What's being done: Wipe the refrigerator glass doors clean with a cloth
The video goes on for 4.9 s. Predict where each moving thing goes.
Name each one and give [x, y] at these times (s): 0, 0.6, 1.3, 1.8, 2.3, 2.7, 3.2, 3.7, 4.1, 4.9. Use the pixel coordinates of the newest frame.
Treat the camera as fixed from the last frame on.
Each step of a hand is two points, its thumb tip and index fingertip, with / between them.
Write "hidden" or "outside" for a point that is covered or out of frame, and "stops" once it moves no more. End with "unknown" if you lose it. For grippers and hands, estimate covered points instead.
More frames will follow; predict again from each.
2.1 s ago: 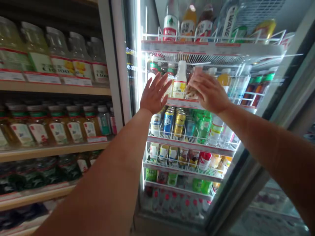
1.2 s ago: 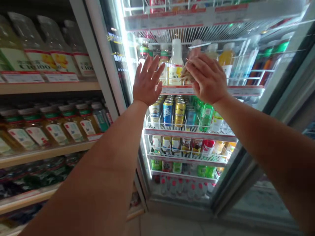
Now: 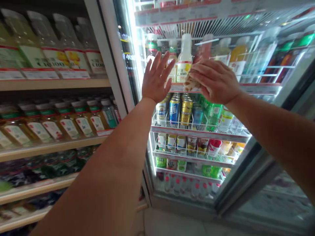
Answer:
beige patterned cloth: [192, 83] [206, 61] [193, 83] [197, 77] [198, 77] [221, 52] [202, 69] [213, 56] [210, 59] [190, 72]
right hand: [200, 83]/[189, 71] [209, 71]/[204, 52] [198, 85]/[189, 74] [203, 78]/[195, 65] [201, 79]/[194, 67] [227, 59]/[227, 37] [205, 76]/[199, 61] [215, 67]/[214, 42] [213, 67]/[208, 48] [195, 75]/[189, 61]

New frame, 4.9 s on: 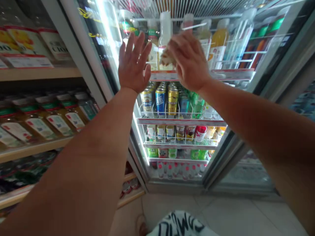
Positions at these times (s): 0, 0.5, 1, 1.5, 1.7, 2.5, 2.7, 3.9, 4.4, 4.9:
beige patterned cloth: [168, 58] [166, 47] [166, 33] [180, 30] [169, 35] [167, 38] [166, 39] [162, 47] [168, 65] [155, 69]
right hand: [174, 61]/[166, 45] [175, 54]/[166, 33] [176, 44]/[166, 20] [182, 34]/[177, 15] [178, 39]/[167, 18] [175, 38]/[165, 28] unknown

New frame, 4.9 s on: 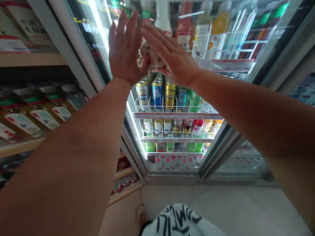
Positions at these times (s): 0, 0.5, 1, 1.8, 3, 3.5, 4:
beige patterned cloth: [152, 55] [156, 54] [165, 72] [164, 17] [176, 60] [183, 63] [174, 9]
left hand: [150, 60]/[142, 22] [147, 58]/[146, 25] [163, 85]/[164, 61] [161, 40]/[166, 17] [174, 71]/[183, 68] [184, 75]/[191, 71] [174, 34]/[180, 28]
right hand: [159, 65]/[142, 33] [194, 75]/[179, 51] [193, 70]/[181, 51] [193, 70]/[181, 51] [199, 61]/[196, 30] stops

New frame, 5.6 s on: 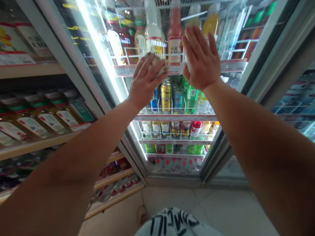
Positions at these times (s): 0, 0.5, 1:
beige patterned cloth: [157, 66] [161, 16] [149, 15]
left hand: [159, 76]/[168, 71] [162, 34]/[170, 27] [151, 36]/[156, 28]

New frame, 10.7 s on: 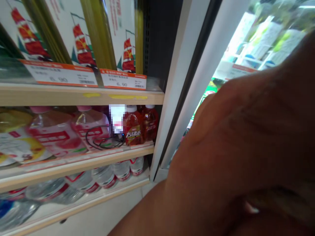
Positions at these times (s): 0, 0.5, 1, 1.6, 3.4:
beige patterned cloth: hidden hidden [267, 75] [249, 57] [242, 84]

